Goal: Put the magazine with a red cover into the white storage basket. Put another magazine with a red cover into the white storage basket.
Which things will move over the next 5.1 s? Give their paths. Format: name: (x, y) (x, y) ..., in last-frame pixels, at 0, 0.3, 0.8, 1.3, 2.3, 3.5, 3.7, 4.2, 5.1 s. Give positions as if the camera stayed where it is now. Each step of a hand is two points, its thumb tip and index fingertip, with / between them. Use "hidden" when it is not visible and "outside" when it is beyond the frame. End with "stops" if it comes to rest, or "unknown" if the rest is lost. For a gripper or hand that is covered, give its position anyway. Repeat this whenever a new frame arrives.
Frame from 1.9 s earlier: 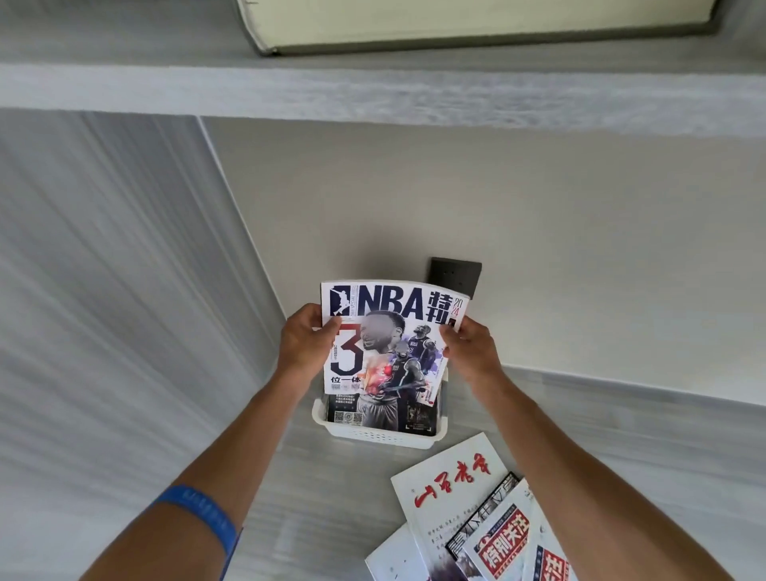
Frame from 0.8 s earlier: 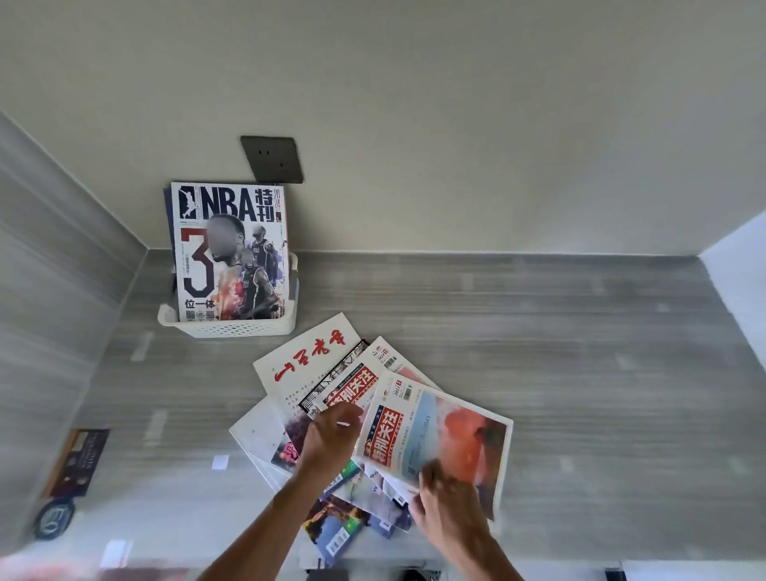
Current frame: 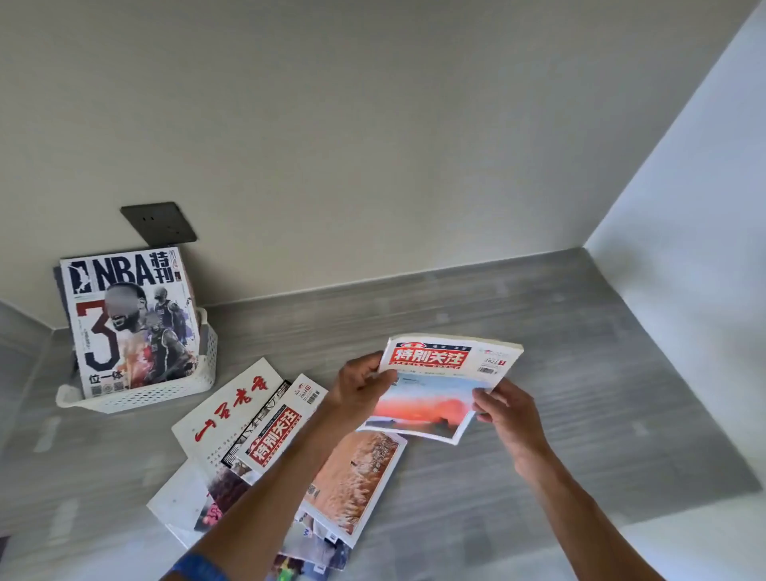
red-titled magazine with sunset cover: (437, 389) (442, 389) (243, 348) (60, 317) (74, 367) stops
red-titled magazine with pink field cover: (329, 461) (329, 461) (329, 461) (329, 461) (358, 465) (416, 367) (394, 366) (144, 316) (118, 318)
black-bordered magazine with woman and hands cover: (254, 431) (254, 431) (254, 431) (254, 431) (254, 431) (254, 431) (254, 431) (254, 431) (323, 476)
left hand: (396, 374)/(411, 366) (392, 369)/(399, 368) (173, 348)/(158, 353) outside (222, 482)/(233, 476) (360, 352)/(364, 353) (329, 345)/(336, 340) (56, 326)/(34, 324) (186, 472)/(195, 462)
right hand: (469, 392)/(470, 376) (480, 403)/(476, 395) (297, 351)/(308, 342) (83, 340)/(103, 304) (280, 485)/(288, 473) (459, 374)/(455, 370) (430, 366)/(419, 359) (172, 320)/(173, 313) (258, 521)/(277, 479)

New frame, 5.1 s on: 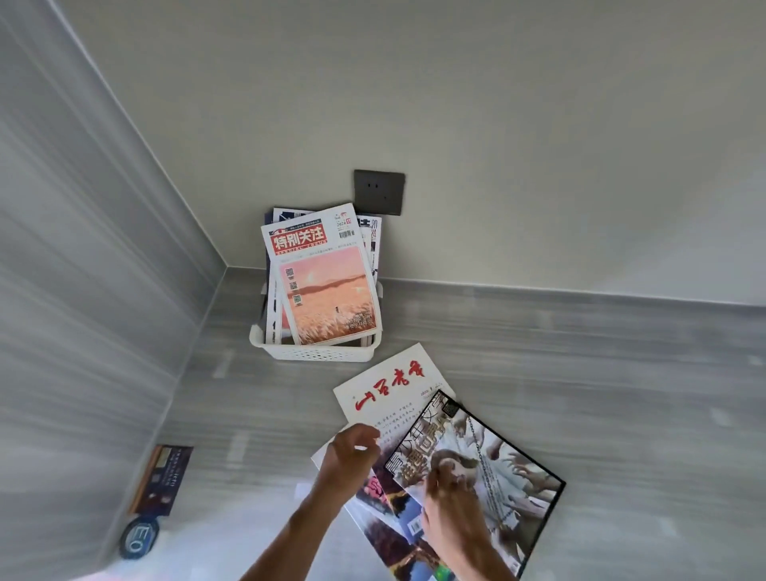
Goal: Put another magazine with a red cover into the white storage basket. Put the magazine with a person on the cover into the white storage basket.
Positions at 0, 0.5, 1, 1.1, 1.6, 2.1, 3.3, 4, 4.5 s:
NBA magazine: (369, 240) (369, 240) (369, 240) (369, 240) (369, 240) (369, 240) (369, 240) (369, 240) (305, 247)
black-bordered magazine with woman and hands cover: (476, 482) (415, 443) (407, 384) (405, 397) (376, 365) (316, 279) (316, 298) (311, 303) (309, 295)
left hand: (375, 445)/(383, 437) (414, 422)/(418, 432) (383, 392)/(384, 391) (377, 397)/(379, 395) (320, 354)/(325, 342) (255, 262)/(253, 252) (291, 378)/(296, 345) (300, 287)/(281, 269) (297, 275)/(264, 244)
right hand: (424, 511)/(441, 473) (420, 454)/(420, 416) (455, 404)/(455, 399) (454, 409)/(451, 399) (421, 350)/(420, 343) (345, 258)/(346, 237) (375, 370)/(364, 351) (344, 288)/(350, 268) (344, 297)/(357, 262)

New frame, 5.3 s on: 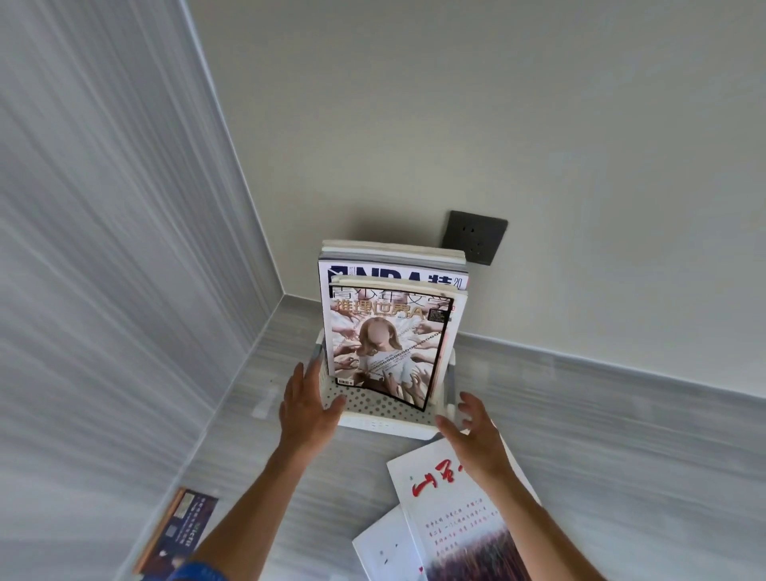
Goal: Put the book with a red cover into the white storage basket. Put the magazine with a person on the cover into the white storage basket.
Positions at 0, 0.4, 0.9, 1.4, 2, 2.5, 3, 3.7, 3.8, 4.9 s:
white magazine with red calligraphy: (461, 521) (479, 548) (508, 565) (521, 475) (387, 323) (392, 331) (453, 312) stops
pink-titled magazine with woman cover: outside outside outside outside outside outside outside outside outside (371, 332)
left hand: (344, 394)/(316, 357) (387, 492)/(379, 452) (447, 555)/(419, 521) (454, 490)/(452, 452) (313, 322)/(317, 305) (326, 319)/(329, 316) (357, 437)/(354, 415) outside outside/(443, 554) (335, 354)/(331, 341)
right hand: (437, 416)/(458, 393) (490, 540)/(516, 500) (555, 565)/(573, 563) (588, 513)/(581, 483) (458, 334)/(446, 330) (454, 341)/(441, 334) (482, 457)/(484, 440) (584, 547)/(605, 573) (584, 535)/(594, 559) (411, 370)/(424, 351)

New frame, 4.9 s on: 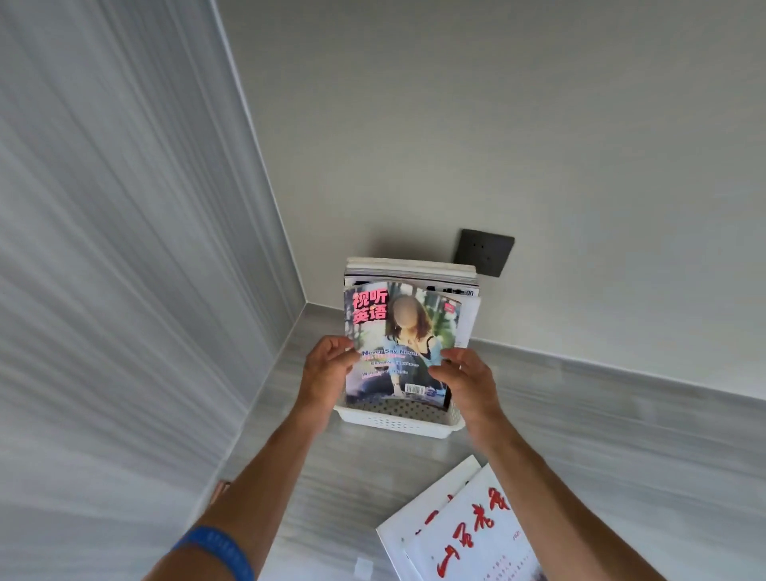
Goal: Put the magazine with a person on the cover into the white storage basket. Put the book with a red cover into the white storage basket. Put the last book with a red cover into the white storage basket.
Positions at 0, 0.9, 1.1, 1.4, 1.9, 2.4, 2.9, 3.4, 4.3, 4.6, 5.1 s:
pink-titled magazine with woman cover: (401, 345) (436, 380) (436, 380) (436, 380) (436, 380) (436, 380) hidden hidden hidden hidden hidden
white magazine with red calligraphy: (479, 545) outside outside outside (555, 517) (439, 348) (401, 346) stops
white magazine with red calligraphy: (413, 527) (413, 527) (413, 527) (413, 527) (413, 527) (413, 527) (413, 527) (413, 527) outside (475, 472) (400, 335)
left hand: (361, 359)/(356, 348) outside outside outside/(446, 580) (491, 518)/(508, 501) (351, 340)/(350, 319) (338, 332)/(350, 335) (360, 448)/(356, 442) (485, 567)/(491, 551) (429, 469)/(433, 444) (347, 322)/(347, 315)
right hand: (428, 374)/(439, 357) outside/(573, 549) outside outside (585, 531)/(585, 499) (502, 357)/(496, 349) (457, 346)/(450, 340) (497, 446)/(499, 431) outside/(566, 565) (526, 486)/(515, 473) (458, 354)/(447, 346)

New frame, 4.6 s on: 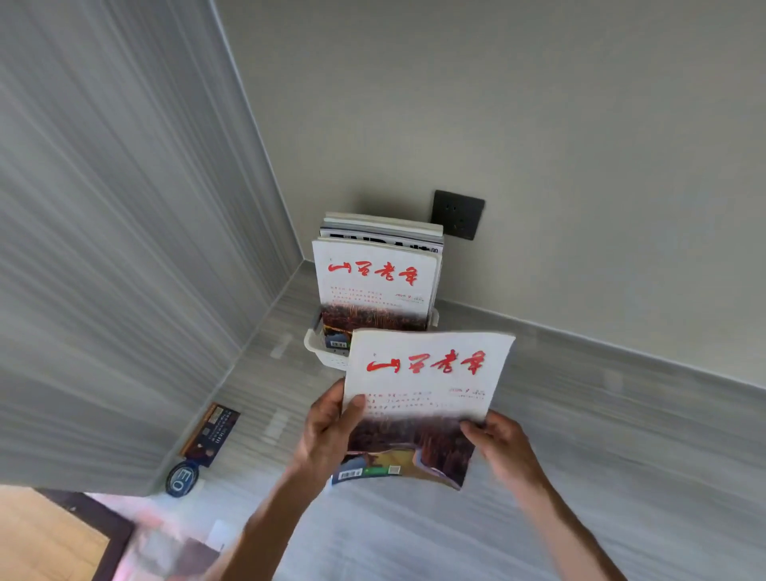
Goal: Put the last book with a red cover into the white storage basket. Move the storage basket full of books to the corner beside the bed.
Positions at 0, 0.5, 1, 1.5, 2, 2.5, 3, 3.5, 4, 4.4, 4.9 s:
white perforated storage basket: (335, 351) (335, 351) (362, 351) (371, 396) (395, 487) (404, 548) (405, 533) (413, 540) (421, 538) (341, 518) (217, 433)
NBA magazine: (381, 240) (381, 240) (381, 240) (381, 240) (381, 240) (381, 240) (413, 450) (426, 460) (435, 441) (321, 392) (177, 352)
white magazine with red calligraphy: (416, 407) (371, 287) (373, 301) (373, 301) (373, 301) (411, 472) (415, 484) (431, 496) (449, 481) (349, 440) (221, 379)
left hand: (363, 393)/(370, 374) (317, 269)/(319, 263) (328, 368)/(330, 351) (312, 451)/(318, 427) (339, 457)/(326, 424) (372, 465)/(355, 403) (368, 502)/(358, 443) (385, 520)/(371, 472) (393, 505)/(344, 453) (281, 482)/(251, 462) (132, 429)/(113, 439)
right hand: (461, 424)/(454, 412) (417, 306)/(409, 299) (373, 391)/(370, 352) (404, 418)/(386, 384) (432, 522)/(406, 496) (460, 480)/(485, 434) (444, 506)/(451, 461) (443, 511)/(459, 524) (437, 504)/(444, 468) (325, 454)/(333, 427) (199, 379)/(203, 361)

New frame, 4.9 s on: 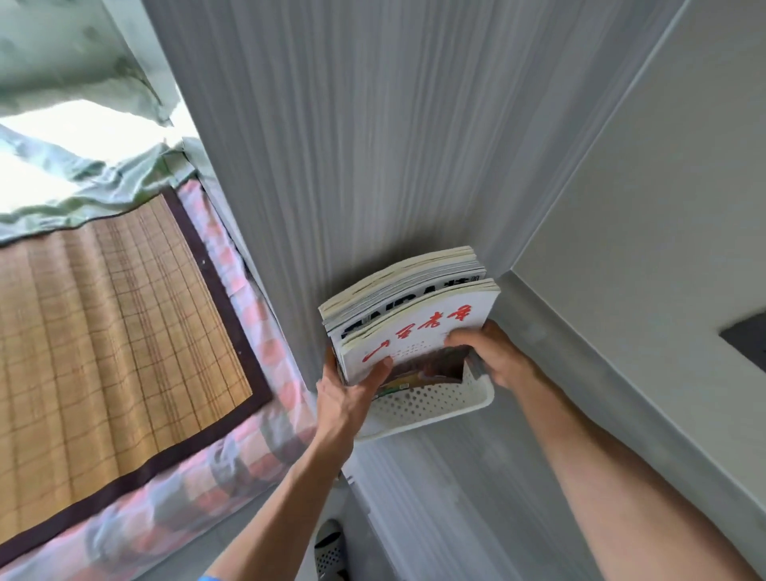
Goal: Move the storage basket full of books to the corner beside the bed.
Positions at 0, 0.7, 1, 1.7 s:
white perforated storage basket: (421, 398) (409, 392) (400, 399) (398, 396)
NBA magazine: (409, 302) (387, 303) stops
white magazine with red calligraphy: (416, 341) (397, 338) stops
left hand: (393, 361)/(348, 348) (377, 362)/(330, 363) (369, 371)/(332, 364) (357, 372)/(328, 359)
right hand: (439, 346)/(439, 328) (431, 335)/(448, 309) (436, 354)/(437, 354) (431, 317)/(415, 325)

